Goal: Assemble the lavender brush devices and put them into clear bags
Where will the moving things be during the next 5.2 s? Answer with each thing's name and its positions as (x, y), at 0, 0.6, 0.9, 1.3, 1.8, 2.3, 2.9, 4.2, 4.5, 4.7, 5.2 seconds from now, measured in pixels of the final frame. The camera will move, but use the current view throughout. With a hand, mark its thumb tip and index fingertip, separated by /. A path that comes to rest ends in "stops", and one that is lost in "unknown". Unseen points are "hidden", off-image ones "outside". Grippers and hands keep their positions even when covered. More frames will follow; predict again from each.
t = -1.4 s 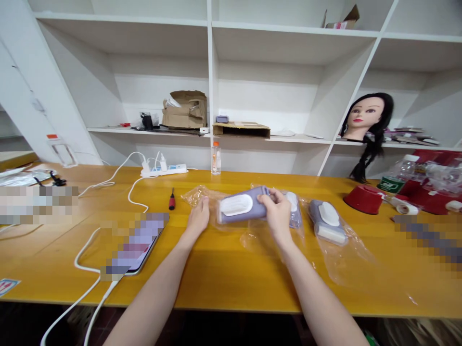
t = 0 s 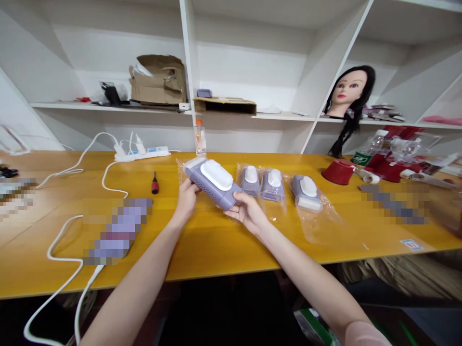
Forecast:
lavender brush device: (215, 183) (220, 186) (220, 185) (217, 187) (222, 189) (221, 189) (222, 189) (236, 177) (235, 179) (234, 179) (220, 193)
translucent plastic cap: (192, 165) (217, 159) (216, 158) (213, 159) (219, 159) (218, 160) (219, 159) (216, 153) (216, 156) (216, 156) (196, 176)
left hand: (201, 186)/(202, 183) (207, 180)/(211, 180) (210, 182)/(214, 180) (205, 180)/(212, 182) (211, 182)/(215, 182) (209, 184)/(212, 182) (209, 183)/(214, 184) (213, 189)/(209, 191) (218, 178)/(218, 177) (215, 183)/(217, 185) (188, 168)/(205, 171)
right hand: (233, 194)/(229, 192) (222, 210)/(224, 200) (218, 211)/(224, 198) (219, 209)/(222, 200) (218, 215)/(220, 204) (217, 216)/(219, 211) (218, 215)/(222, 214) (250, 184)/(249, 191) (249, 187)/(250, 195) (249, 188)/(250, 196) (237, 199)/(241, 205)

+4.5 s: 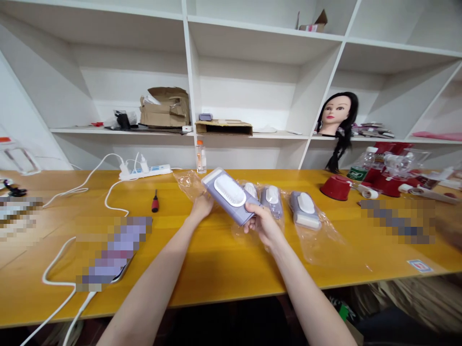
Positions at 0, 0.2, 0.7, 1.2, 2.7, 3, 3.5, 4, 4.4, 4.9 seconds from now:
lavender brush device: (231, 196) (230, 197) (217, 210) (217, 223) (228, 218) (220, 220) (220, 222) (215, 214) (222, 243) (217, 259)
translucent plastic cap: (212, 177) (211, 177) (194, 195) hidden (184, 211) stops
small white roller: hidden hidden hidden hidden (211, 192) (211, 192) (211, 191) (218, 183) (244, 211) (236, 224)
left hand: (216, 195)/(216, 193) (213, 200)/(215, 202) (187, 186)/(203, 189) (201, 193)/(199, 208) unknown
right hand: (245, 204)/(246, 212) (244, 205)/(246, 213) (233, 216)/(237, 222) (230, 230)/(232, 232) (237, 228)/(235, 233) (222, 243)/(223, 239) (219, 248)/(226, 245) (232, 230)/(235, 241) (241, 199)/(237, 200) (229, 218)/(231, 222)

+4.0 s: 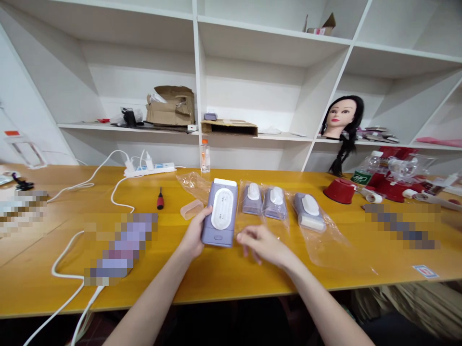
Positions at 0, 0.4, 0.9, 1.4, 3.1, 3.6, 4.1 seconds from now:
lavender brush device: (221, 213) (229, 242) (222, 258) (221, 261) hidden hidden (216, 244)
small white roller: (225, 183) (251, 211) (242, 224) hidden (225, 202) hidden hidden
left hand: (213, 207)/(221, 206) (224, 226)/(228, 227) (231, 224)/(235, 233) (230, 223)/(233, 232) unknown
right hand: (239, 229)/(241, 241) (248, 200)/(243, 200) (235, 217)/(237, 222) (233, 223)/(236, 227) (223, 193)/(226, 198) unknown

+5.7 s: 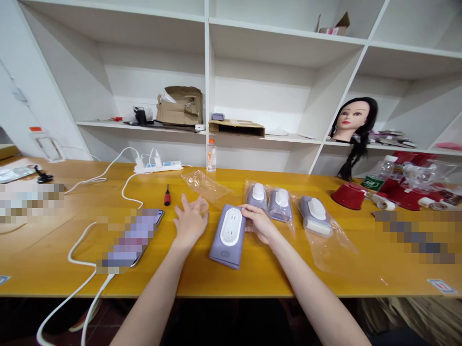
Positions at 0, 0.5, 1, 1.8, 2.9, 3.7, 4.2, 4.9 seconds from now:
lavender brush device: (229, 235) (228, 237) (228, 236) (230, 234) (227, 212) (235, 233) (235, 235) (235, 240)
small white roller: (194, 221) (196, 220) (199, 219) (205, 208) hidden (204, 210) stops
left hand: (207, 211)/(201, 198) (208, 206)/(200, 196) (196, 222)/(190, 211) (204, 210)/(204, 203) (211, 201)/(207, 199) (228, 229)/(231, 213) (229, 228)/(235, 216) (228, 235)/(234, 222)
right hand: (240, 211)/(236, 210) (240, 212)/(238, 213) (241, 213)/(239, 213) (242, 211)/(239, 210) (237, 223)/(239, 199) (252, 258)/(241, 216) (249, 264)/(239, 218) (246, 268)/(238, 224)

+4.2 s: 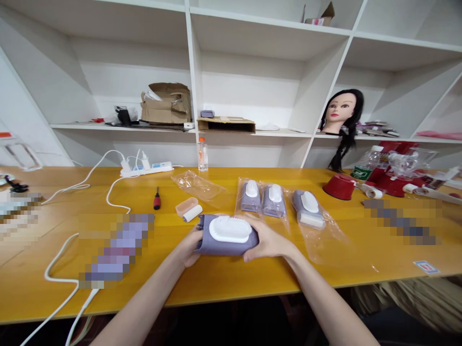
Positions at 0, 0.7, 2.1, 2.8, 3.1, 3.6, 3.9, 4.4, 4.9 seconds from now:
lavender brush device: (228, 235) (228, 240) (241, 219) (232, 234) (233, 230) (230, 236) (230, 240) (230, 233) (234, 230)
left hand: (220, 229)/(227, 216) (221, 236)/(227, 221) (221, 236)/(228, 203) (225, 226)/(227, 214) (227, 227)/(230, 210) (224, 232)/(227, 217) (224, 237)/(227, 215) (222, 229)/(228, 215) (208, 213)/(224, 209)
right hand: (243, 264)/(232, 217) (241, 267)/(231, 223) (262, 246)/(234, 214) (249, 257)/(233, 216) (245, 254)/(233, 214) (239, 260)/(232, 217) (239, 265)/(231, 219) (238, 253)/(231, 213) (245, 245)/(237, 211)

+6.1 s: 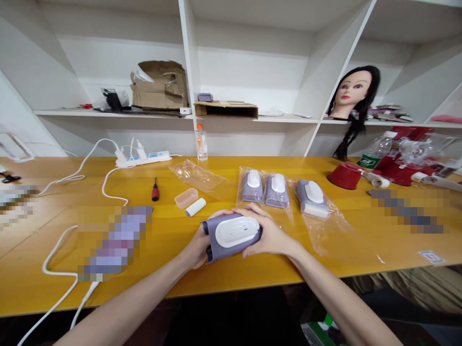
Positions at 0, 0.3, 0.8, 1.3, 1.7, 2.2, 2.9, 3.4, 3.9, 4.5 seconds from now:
lavender brush device: (232, 236) (233, 236) (232, 235) (223, 221) (226, 225) (224, 238) (223, 217) (215, 220) (215, 223) (210, 225)
left hand: (228, 232)/(231, 212) (229, 234)/(231, 213) (225, 232)/(229, 210) (203, 207)/(216, 201) (207, 208)/(221, 202) (206, 213)/(221, 201) (194, 200)/(222, 196) (189, 198)/(216, 195) (189, 198)/(217, 192) (182, 199)/(215, 197)
right hand: (243, 260)/(233, 210) (242, 260)/(233, 211) (240, 259)/(233, 209) (256, 209)/(244, 197) (252, 227)/(243, 216) (249, 252)/(240, 242) (237, 235)/(233, 227) (222, 252)/(225, 239) (223, 253)/(230, 244) (216, 258)/(222, 246)

